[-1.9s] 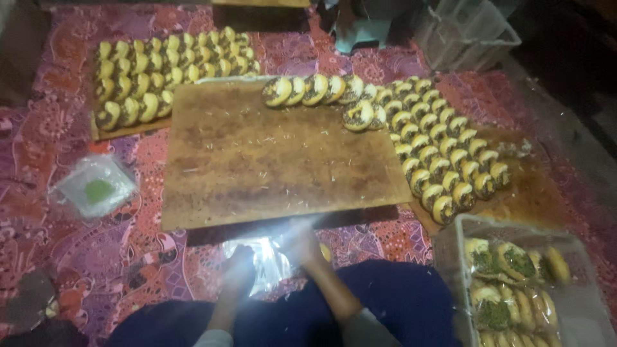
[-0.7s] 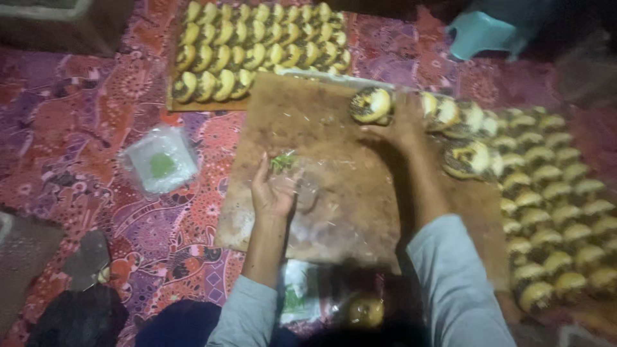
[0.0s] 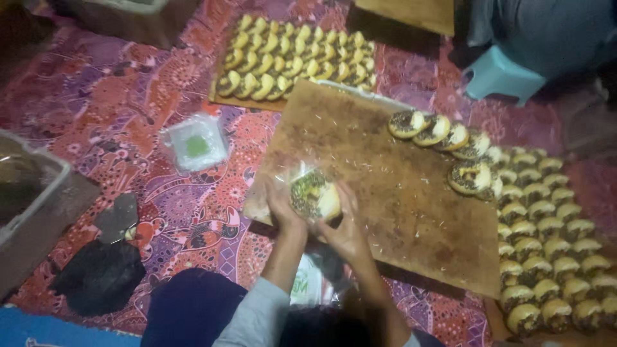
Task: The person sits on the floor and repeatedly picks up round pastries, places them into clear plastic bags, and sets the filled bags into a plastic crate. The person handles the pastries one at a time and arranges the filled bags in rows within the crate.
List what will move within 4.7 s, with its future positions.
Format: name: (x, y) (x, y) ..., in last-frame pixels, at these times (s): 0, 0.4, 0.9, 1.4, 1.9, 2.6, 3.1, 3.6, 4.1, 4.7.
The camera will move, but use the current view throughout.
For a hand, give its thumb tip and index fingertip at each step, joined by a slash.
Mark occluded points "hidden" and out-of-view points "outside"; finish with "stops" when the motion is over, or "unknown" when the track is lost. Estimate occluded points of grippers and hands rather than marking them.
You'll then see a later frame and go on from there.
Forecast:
sprinkled ring pastry: (315, 198) (288, 232) outside outside outside (190, 338) (186, 346) (197, 338) (372, 300) (371, 308)
clear plastic bag with green logo: (308, 191) (296, 235) outside outside outside (196, 329) (190, 342) (203, 333) (371, 299) (370, 308)
left hand: (273, 180)/(291, 165) (306, 274)/(294, 259) outside/(170, 341) outside (167, 343)/(175, 329) outside/(165, 343) outside outside (352, 301)/(346, 295) (361, 304)/(364, 288)
right hand: (311, 215)/(335, 176) (295, 245)/(314, 209) outside/(211, 329) (220, 314)/(221, 305) outside outside/(223, 315) (224, 318)/(224, 323) (271, 302)/(270, 298) (388, 296)/(390, 292) (414, 288)/(407, 304)

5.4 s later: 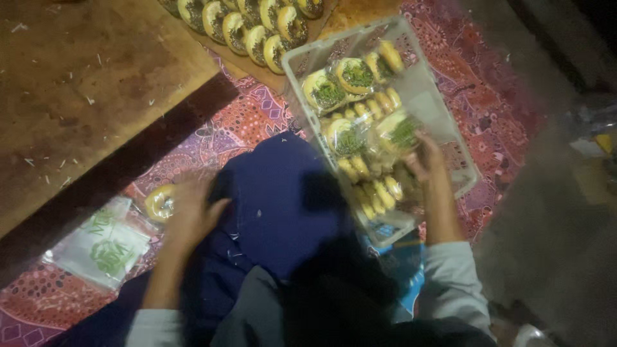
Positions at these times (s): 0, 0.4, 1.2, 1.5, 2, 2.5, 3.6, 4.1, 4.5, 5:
sprinkled ring pastry: (395, 133) (374, 116) (362, 123) stops
bagged ring pastry: (165, 203) (176, 206) (308, 136) hidden hidden hidden hidden hidden hidden hidden
clear plastic bag with green logo: (395, 133) (374, 116) (362, 123) stops
clear plastic bag with green logo: (101, 241) (101, 241) (101, 241) (101, 241) (101, 241) (96, 267) outside outside outside (26, 318)
left hand: (231, 205)/(216, 172) (181, 226)/(170, 186) (235, 216)/(258, 226) (179, 251)/(178, 250) (101, 250)/(97, 253) (73, 235)/(71, 234) (20, 291)/outside (9, 267)/outside (65, 259)/(51, 245) (65, 259)/(59, 255)
right hand: (411, 134)/(403, 124) (365, 131)/(384, 109) (310, 139)/(324, 104) (399, 109)/(410, 98) (290, 152)/(291, 137) (108, 265)/(93, 259) (50, 241)/(44, 237) (45, 238)/(42, 232) (49, 240)/(30, 217) (75, 260)/(67, 255)

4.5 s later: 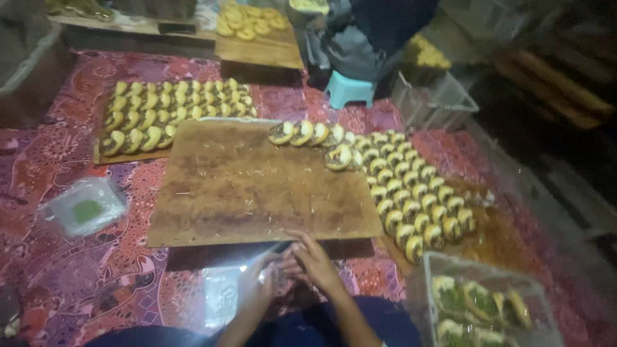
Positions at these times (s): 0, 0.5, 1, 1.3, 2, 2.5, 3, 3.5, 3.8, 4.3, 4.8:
sprinkled ring pastry: (337, 157) (337, 157) (337, 157) (337, 157) (346, 167) (316, 182) (269, 212) outside outside outside outside
clear plastic bag with green logo: (278, 262) (279, 274) (290, 272) (323, 219) (310, 139) (319, 149) (269, 204) outside outside outside outside
left hand: (277, 264)/(278, 252) (269, 265)/(267, 260) (271, 255)/(269, 248) (309, 242)/(306, 228) (283, 156)/(292, 154) (283, 161)/(300, 152) (292, 258)/(289, 240) outside outside outside outside
right hand: (292, 249)/(290, 233) (288, 268)/(285, 263) (301, 269)/(296, 255) (312, 246)/(305, 241) (342, 183)/(352, 152) (316, 190)/(333, 170) (276, 231)/(285, 204) outside outside (144, 319)/(138, 300) outside

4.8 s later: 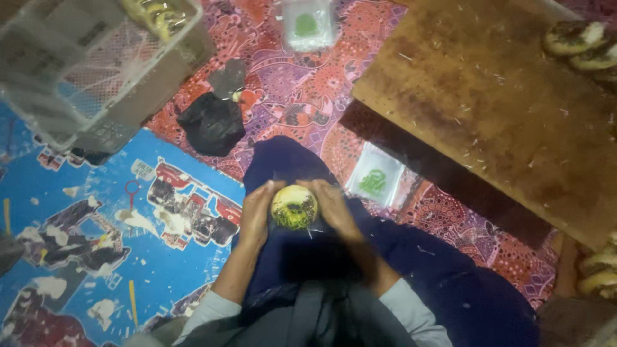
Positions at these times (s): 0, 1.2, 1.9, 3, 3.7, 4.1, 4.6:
sprinkled ring pastry: (294, 207) (463, 271) outside outside outside outside outside
clear plastic bag with green logo: (294, 207) (451, 264) (548, 343) outside outside outside outside
left hand: (268, 186)/(281, 186) (450, 282)/(465, 264) (540, 340)/(548, 321) outside (507, 290)/(509, 288) (495, 285)/(497, 284) (452, 263)/(456, 261)
right hand: (313, 182)/(299, 183) (486, 274)/(482, 261) outside outside outside outside outside

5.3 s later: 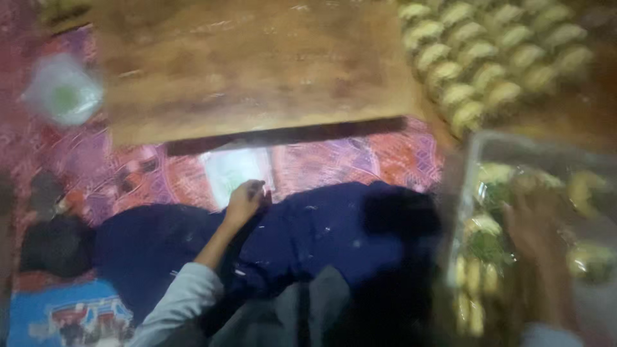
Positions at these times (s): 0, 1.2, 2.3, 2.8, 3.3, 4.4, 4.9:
sprinkled ring pastry: outside outside outside outside (281, 73) (83, 310) (88, 297)
clear plastic bag with green logo: (237, 173) (185, 200) (279, 94) (269, 55) (227, 51) (74, 306) (81, 301)
left hand: (260, 191)/(260, 185) (178, 184)/(174, 173) (271, 127)/(273, 96) (246, 32)/(254, 29) (189, 39)/(211, 21) (55, 306)/(65, 294) (77, 293)/(78, 283)
right hand: (501, 206)/(509, 186) (188, 188)/(190, 180) (272, 120)/(267, 79) (364, 16)/outside (277, 90)/(297, 33) (56, 316)/(58, 306) (72, 284)/(42, 278)

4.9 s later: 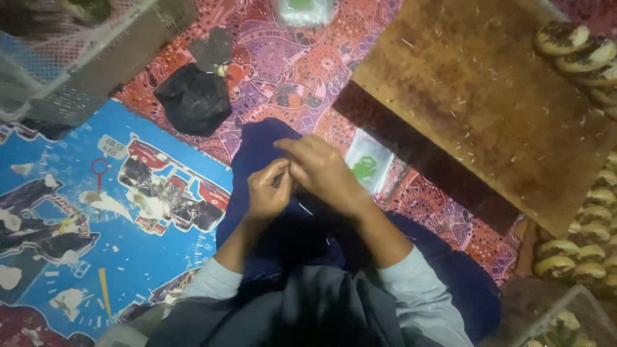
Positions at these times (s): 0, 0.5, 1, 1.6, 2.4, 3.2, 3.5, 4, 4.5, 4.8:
sprinkled ring pastry: (285, 175) (291, 173) (296, 192) (304, 160) (425, 210) stops
sprinkled ring pastry: (561, 40) (561, 40) (561, 40) (561, 40) (561, 40) (561, 40) (542, 51) (455, 85) (393, 100) (370, 115)
clear plastic bag with green logo: (285, 175) (292, 173) (296, 187) (303, 159) (425, 210) stops
clear plastic bag with green logo: (368, 164) (368, 164) (368, 164) (368, 164) (382, 162) (412, 111) (397, 64) (379, 48) (394, 80) (372, 111)
left hand: (287, 168)/(290, 161) (273, 170)/(270, 152) (274, 166)/(279, 169) (301, 175)/(290, 184) (390, 155)/(390, 135) (408, 87)/(408, 77) (393, 34)/(402, 26) (361, 18)/(376, 11) (381, 68)/(389, 50) (377, 167)/(371, 122)
right hand: (304, 162)/(297, 141) (312, 186)/(310, 165) (316, 162)/(310, 162) (329, 173)/(325, 173) (387, 163)/(389, 158) (439, 141)/(436, 135) (535, 66)/(608, 24) (466, 80)/(493, 46) (391, 110)/(431, 80) (378, 135)/(395, 99)

